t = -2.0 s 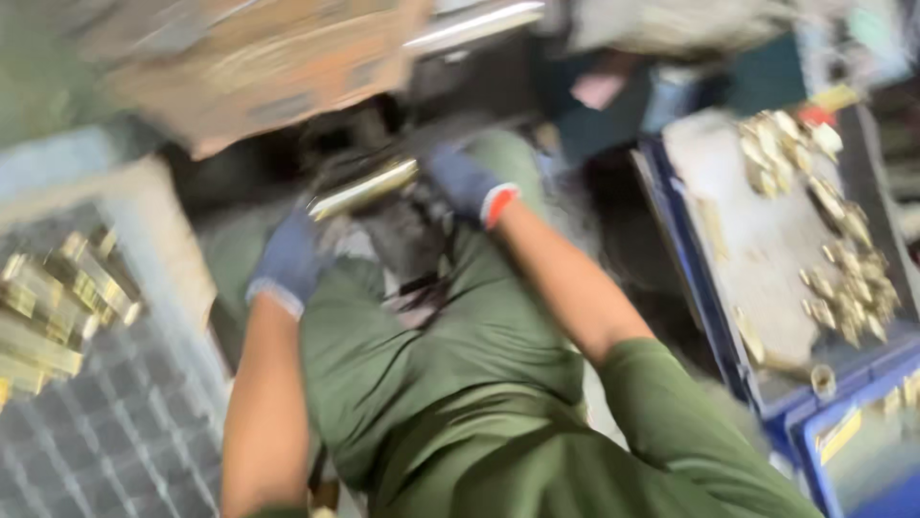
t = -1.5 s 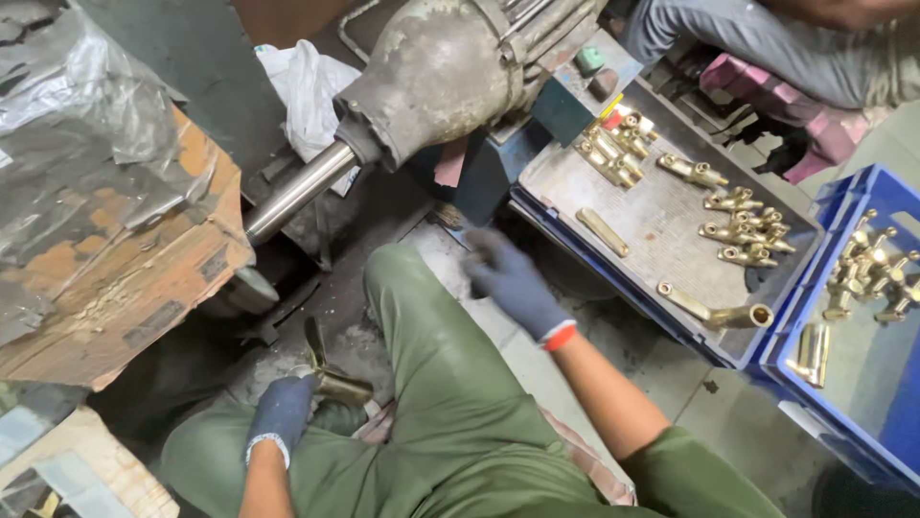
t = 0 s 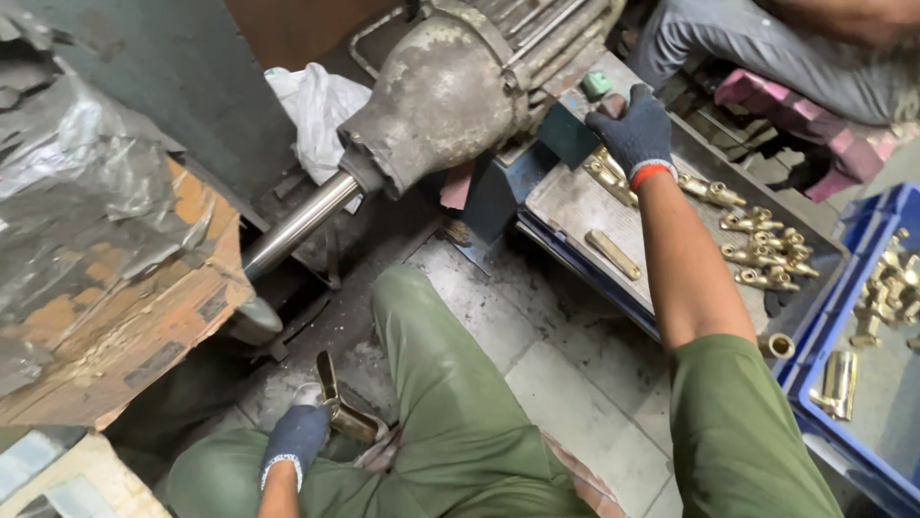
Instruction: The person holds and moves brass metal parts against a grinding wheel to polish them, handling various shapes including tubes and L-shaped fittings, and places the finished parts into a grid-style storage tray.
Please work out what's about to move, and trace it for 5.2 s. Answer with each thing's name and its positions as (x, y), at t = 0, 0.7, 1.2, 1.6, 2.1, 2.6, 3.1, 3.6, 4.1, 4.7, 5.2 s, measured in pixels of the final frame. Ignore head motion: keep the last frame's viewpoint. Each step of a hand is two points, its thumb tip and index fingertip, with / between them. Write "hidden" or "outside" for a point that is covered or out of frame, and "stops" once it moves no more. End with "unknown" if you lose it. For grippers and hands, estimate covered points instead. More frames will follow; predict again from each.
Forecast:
L-shaped brass faucet body: (349, 420) (369, 416) (372, 411) (366, 417) (370, 416) (358, 476) (367, 486) (376, 480) (376, 496) (369, 482) (283, 370)
brown polishing compound block: (612, 107) (309, 378) (383, 263) (638, 105) (615, 94) hidden hidden hidden hidden hidden hidden
left hand: (331, 406)/(326, 428) (351, 394)/(343, 397) (354, 397)/(344, 400) (352, 400)/(339, 412) (356, 399)/(345, 411) outside outside/(308, 507) outside/(301, 505) outside/(312, 515) outside/(302, 503) (239, 410)/(246, 400)
right hand: (599, 113)/(633, 95) (303, 384)/(304, 354) (378, 273)/(379, 261) (617, 110)/(632, 106) (607, 128)/(645, 94) (387, 403)/(377, 384) (396, 441)/(380, 428) (407, 427)/(393, 412) (409, 441)/(393, 427) (397, 428)/(381, 418) (307, 337)/(310, 345)

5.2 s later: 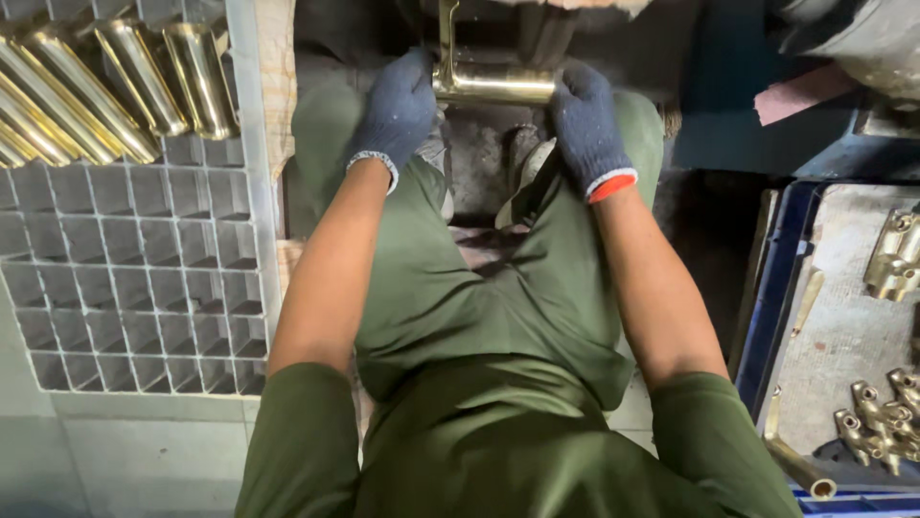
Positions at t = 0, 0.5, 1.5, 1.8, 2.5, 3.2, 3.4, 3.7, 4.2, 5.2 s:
L-shaped brass faucet body: (493, 82) (488, 88) (492, 82) (486, 85) (515, 160) (563, 82) (505, 96) (564, 90) (506, 91) (532, 96)
left hand: (424, 70)/(429, 69) (420, 80)/(423, 82) (428, 81)/(435, 73) (421, 81)/(437, 91) (445, 169)/(448, 169) (497, 77)/(493, 85) (445, 85)/(448, 87) (493, 82)/(491, 96) (450, 87)/(451, 101) (461, 123)/(461, 126)
right hand: (550, 79)/(539, 89) (547, 82)/(538, 85) (547, 68)/(533, 75) (540, 74)/(532, 87) (575, 149)/(559, 152) (614, 77)/(596, 74) (562, 88)/(550, 78) (610, 84)/(599, 76) (569, 91)/(560, 85) (590, 89)/(573, 91)

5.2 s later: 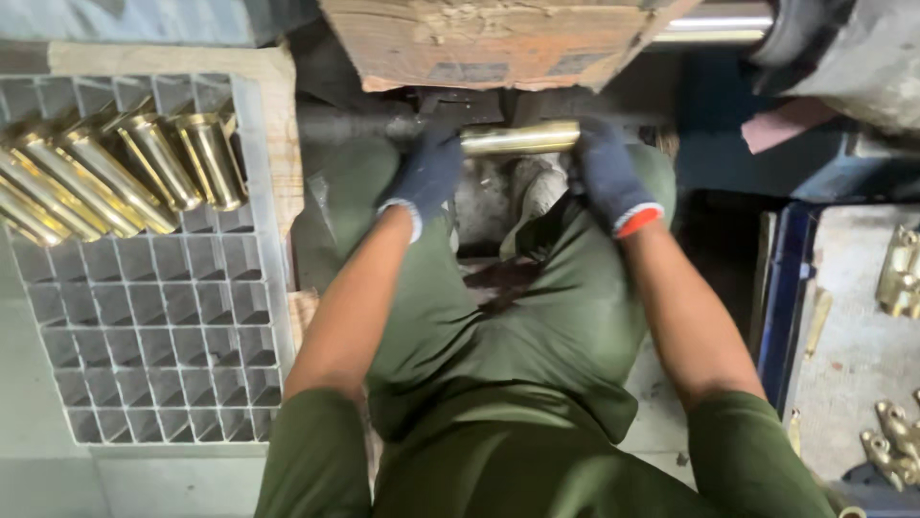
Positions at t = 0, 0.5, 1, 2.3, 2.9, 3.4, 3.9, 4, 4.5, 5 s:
L-shaped brass faucet body: (519, 140) (540, 141) (531, 135) (555, 134) (537, 127) (459, 140) (547, 349) (545, 371) (563, 167) (478, 141)
left hand: (452, 164)/(453, 165) (455, 160)/(454, 156) (463, 158)/(465, 164) (487, 137)/(495, 145) (463, 127)/(470, 138) (401, 151)/(410, 158) (455, 344)/(455, 331) (449, 355)/(458, 338) (485, 178)/(484, 177) (415, 178)/(421, 164)
right hand: (573, 136)/(557, 137) (579, 145)/(567, 146) (579, 138)/(564, 146) (601, 141)/(591, 156) (589, 127)/(574, 147) (522, 133)/(509, 156) (619, 335)/(595, 313) (616, 348)/(595, 325) (605, 174)/(590, 180) (539, 144)/(525, 150)

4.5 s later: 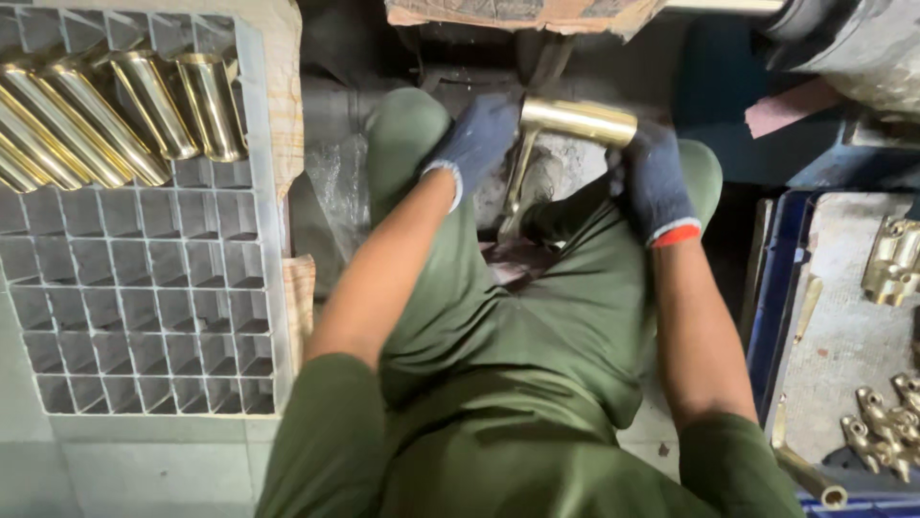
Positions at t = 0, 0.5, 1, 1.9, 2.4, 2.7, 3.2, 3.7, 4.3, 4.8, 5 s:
L-shaped brass faucet body: (575, 122) (489, 93) (494, 97) (552, 97) (511, 89) (563, 89) (575, 96) (482, 95) (504, 95) (495, 75) (503, 119)
left hand: (493, 133)/(491, 133) (420, 130)/(427, 117) (438, 122)/(438, 126) (478, 96)/(483, 110) (445, 84)/(458, 106) (487, 79)/(499, 102) (498, 92)/(504, 111) (420, 75)/(434, 92) (440, 95)/(447, 99) (436, 74)/(437, 92) (437, 114)/(442, 136)
right hand: (620, 126)/(603, 132) (553, 96)/(538, 102) (559, 88)/(544, 103) (598, 104)/(586, 119) (572, 89)/(560, 110) (600, 95)/(592, 111) (606, 107)/(598, 120) (543, 93)/(533, 108) (563, 92)/(554, 90) (553, 70)/(545, 92) (565, 124)/(552, 142)

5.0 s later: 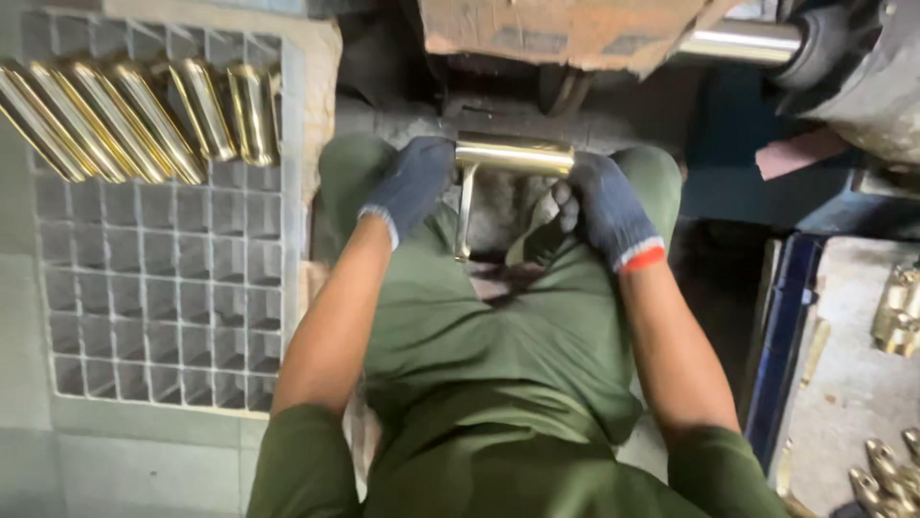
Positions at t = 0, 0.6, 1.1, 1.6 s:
L-shaped brass faucet body: (512, 155) (496, 305) (290, 296) hidden
left hand: (450, 147)/(453, 168) (420, 285)/(423, 252) (330, 315)/(296, 289) outside
right hand: (570, 164)/(557, 180) (570, 331)/(559, 304) (531, 273)/(533, 253) (546, 236)/(547, 224)

